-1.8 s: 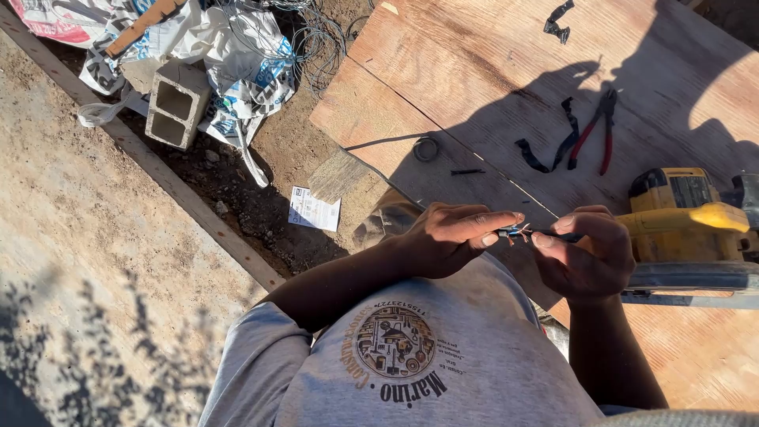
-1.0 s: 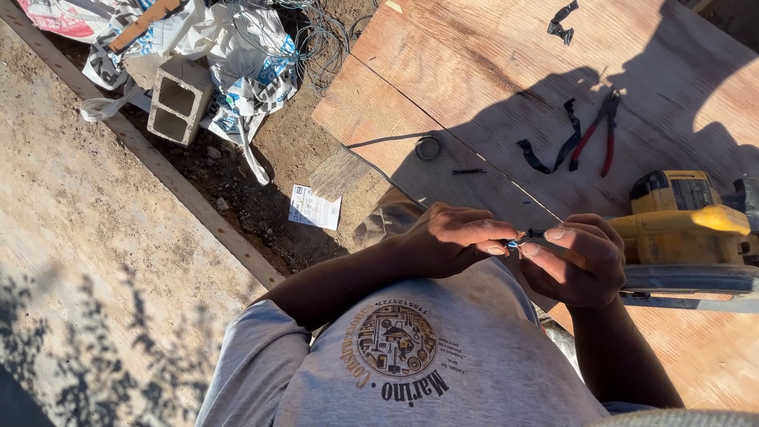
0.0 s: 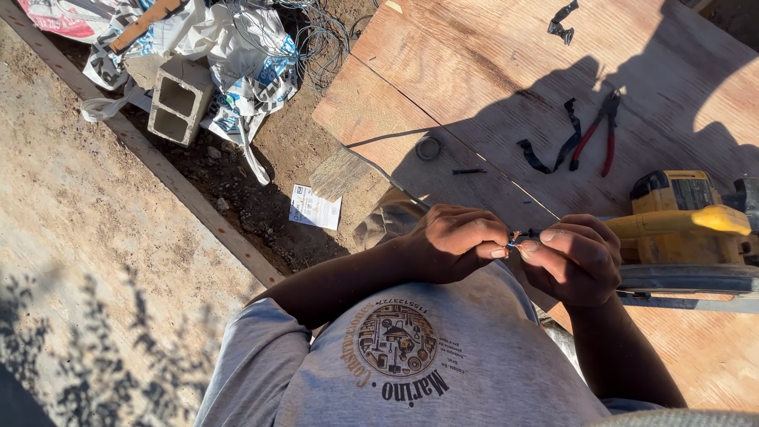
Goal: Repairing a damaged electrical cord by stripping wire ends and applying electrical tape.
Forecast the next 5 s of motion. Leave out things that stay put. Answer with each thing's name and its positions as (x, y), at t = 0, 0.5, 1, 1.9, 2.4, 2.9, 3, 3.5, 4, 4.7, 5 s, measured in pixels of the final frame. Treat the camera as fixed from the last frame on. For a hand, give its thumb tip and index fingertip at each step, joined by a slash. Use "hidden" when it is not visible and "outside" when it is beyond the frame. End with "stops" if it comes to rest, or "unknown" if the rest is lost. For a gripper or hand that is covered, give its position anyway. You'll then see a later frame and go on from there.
black power cord with stripped wire ends: (514, 240) (502, 233) (500, 228) (497, 238) (497, 256) (498, 261) (499, 261) (493, 264) (491, 269) (497, 268) (498, 267)
left hand: (502, 249)/(507, 243) (495, 236)/(494, 228) (495, 229)/(490, 229) (496, 238)/(486, 248) (494, 251)/(484, 266) (492, 263)/(488, 267) (493, 263)/(486, 268) (489, 262)/(481, 274) (488, 275)/(478, 280) (493, 272)/(482, 278) (495, 269)/(485, 275)
right hand: (525, 237)/(531, 248) (516, 244)/(520, 243) (507, 239)/(511, 246) (510, 235)/(524, 224) (522, 239)/(524, 225) (511, 260)/(512, 260) (513, 264)/(512, 263) (520, 245)/(516, 237) (510, 272)/(505, 272) (510, 268)/(512, 271) (523, 248)/(515, 264)

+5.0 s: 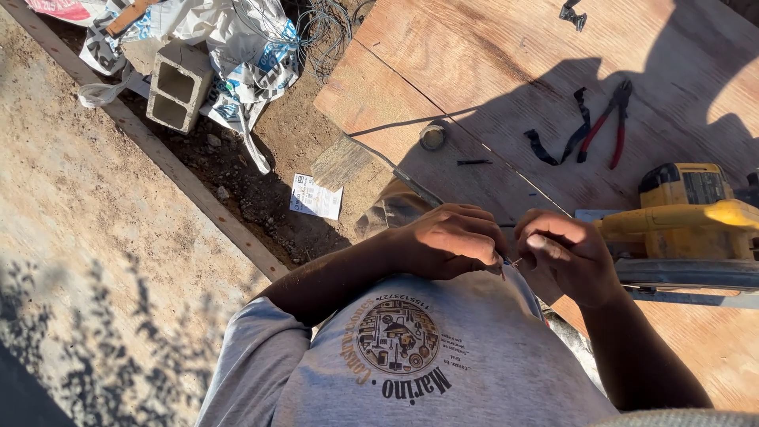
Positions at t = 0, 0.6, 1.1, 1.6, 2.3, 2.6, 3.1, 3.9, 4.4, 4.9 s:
black power cord with stripped wire ends: (504, 260) (508, 250) (512, 242) (513, 233) (498, 244) (464, 221) (449, 220) (486, 259) (465, 249) (468, 251)
left hand: (502, 262)/(492, 268) (502, 250)/(497, 257) (511, 245)/(498, 246) (505, 249)/(518, 204) (497, 232)/(511, 233) (459, 220)/(476, 214) (440, 223)/(458, 215) (483, 262)/(498, 255) (456, 244)/(470, 244) (457, 248)/(472, 250)
right hand: (530, 241)/(521, 257) (526, 246)/(525, 262) (525, 231)/(523, 244) (528, 232)/(525, 236) (509, 244)/(504, 248) (483, 231)/(486, 233) (468, 219)/(473, 221) (499, 259)/(501, 264) (481, 257)/(492, 251) (481, 255)/(476, 263)

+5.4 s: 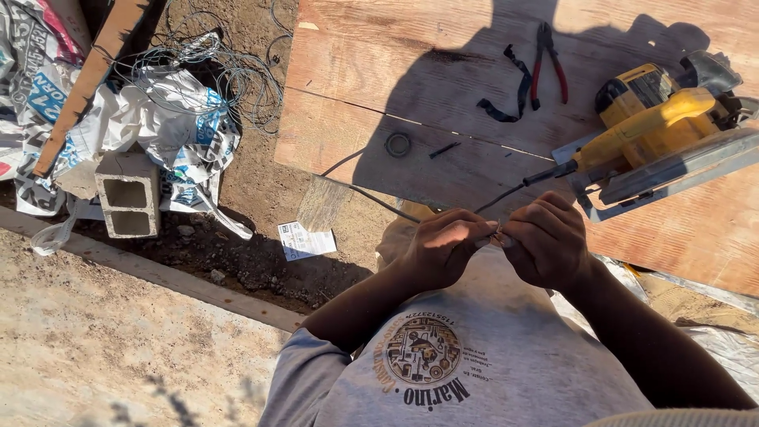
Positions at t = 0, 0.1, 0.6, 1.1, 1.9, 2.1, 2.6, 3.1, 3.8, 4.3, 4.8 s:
black power cord with stripped wire ends: (493, 236) (497, 237) (497, 235) (490, 222) (488, 227) (481, 230) (459, 230) (487, 207) (518, 239) (492, 252) (458, 255)
left hand: (483, 233)/(498, 227) (486, 235)/(501, 227) (490, 230)/(501, 228) (480, 220)/(493, 215) (479, 227)/(490, 220) (471, 228)/(483, 225) (468, 241)/(458, 220) (488, 215)/(490, 209) (516, 241)/(514, 244) (490, 256)/(488, 245) (452, 255)/(460, 248)
right hand: (500, 237)/(502, 235) (509, 235)/(506, 250) (504, 233)/(507, 241) (496, 225)/(501, 219) (502, 216)/(500, 234) (511, 211)/(498, 225) (474, 224)/(474, 233) (497, 210)/(502, 208) (527, 236)/(515, 249) (517, 236)/(492, 269) (461, 261)/(470, 274)

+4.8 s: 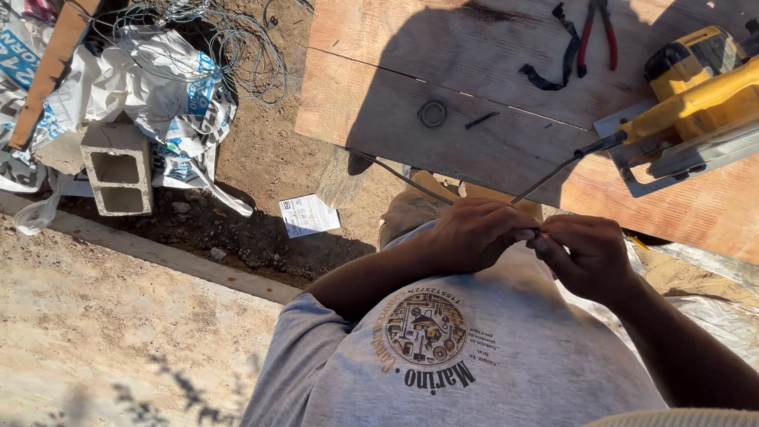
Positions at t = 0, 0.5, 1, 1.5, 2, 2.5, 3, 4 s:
black power cord with stripped wire ends: (530, 231) (543, 220) (578, 191) (592, 185) (597, 189) (597, 189) (513, 161) (535, 144)
red-handled pliers: (598, 24) (598, 24) (598, 24) (598, 24) (598, 24) (598, 24) (593, 20) (612, 116)
long curled strip of black electrical tape: (566, 69) (566, 69) (566, 69) (566, 69) (566, 69) (566, 69) (561, 72) (536, 102)
left hand: (524, 232)/(533, 225) (544, 219)/(551, 213) (570, 191)/(587, 186) (585, 179)/(603, 178) (596, 185)/(615, 183) (595, 188)/(612, 181) (513, 172)/(520, 151) (533, 154)/(540, 139)
right hand: (536, 238)/(540, 251) (559, 220)/(552, 255) (617, 170)/(572, 219) (592, 196)/(591, 201) (602, 197)/(603, 221) (613, 191)/(612, 222) (573, 46)/(607, 17) (588, 124)/(582, 120)

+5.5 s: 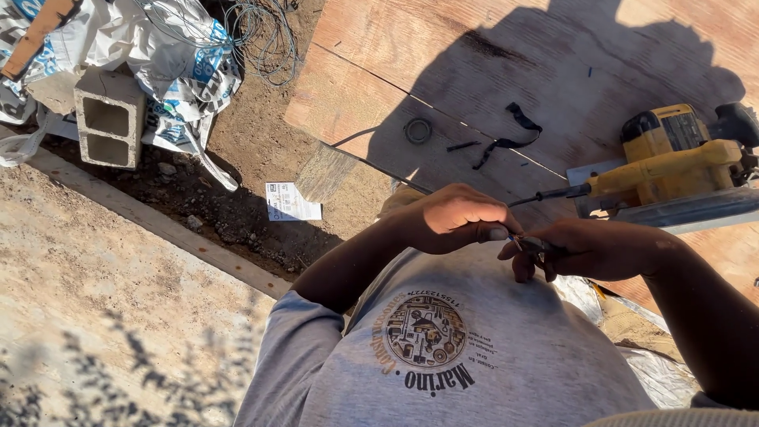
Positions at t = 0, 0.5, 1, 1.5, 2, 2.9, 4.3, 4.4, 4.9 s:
black power cord with stripped wire ends: (509, 235) (512, 228) (509, 223) (508, 209) (509, 215) (503, 204) (501, 232) (502, 233) (497, 222)
red-handled pliers: (540, 249) (542, 240) (542, 245) (549, 230) (548, 247) (543, 226) (523, 245) stops
left hand: (506, 236)/(521, 238) (511, 230)/(525, 228) (485, 215)/(526, 217) (494, 209)/(518, 201) (504, 215)/(523, 216) (502, 213)/(511, 196) (498, 235)/(506, 229) (499, 235)/(506, 230) (495, 226)/(503, 216)
right hand: (537, 264)/(504, 263) (531, 256)/(549, 266) (552, 265)/(521, 251) (569, 241)/(552, 203) (550, 265)/(507, 240) (526, 232)/(534, 239) (510, 257)/(529, 263) (527, 251)/(519, 252) (523, 258)/(518, 278)

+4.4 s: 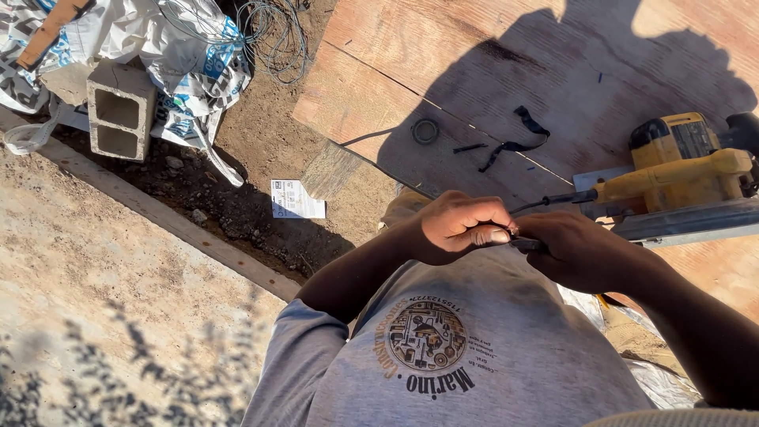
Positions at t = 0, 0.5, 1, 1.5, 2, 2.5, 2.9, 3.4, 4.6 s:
black power cord with stripped wire ends: (508, 235) (503, 223) (503, 230) (502, 213) (505, 228) (485, 209) (498, 221) (507, 230) (502, 213)
red-handled pliers: (531, 246) (528, 251) (517, 247) (535, 214) (520, 244) (528, 232) (535, 245) (543, 269) (537, 207)
left hand: (505, 237)/(512, 232) (501, 227)/(510, 218) (499, 227)/(517, 223) (499, 211)/(508, 208) (499, 232)/(513, 221) (491, 212)/(488, 204) (499, 219)/(504, 219) (520, 233)/(492, 234) (514, 227)/(510, 208)
right hand: (532, 254)/(524, 255) (528, 261)/(523, 280) (503, 264)/(504, 277) (571, 208)/(557, 215) (510, 261)/(506, 281) (515, 268)/(495, 231) (540, 285)/(510, 258) (570, 303)/(533, 285) (550, 201)/(534, 188)

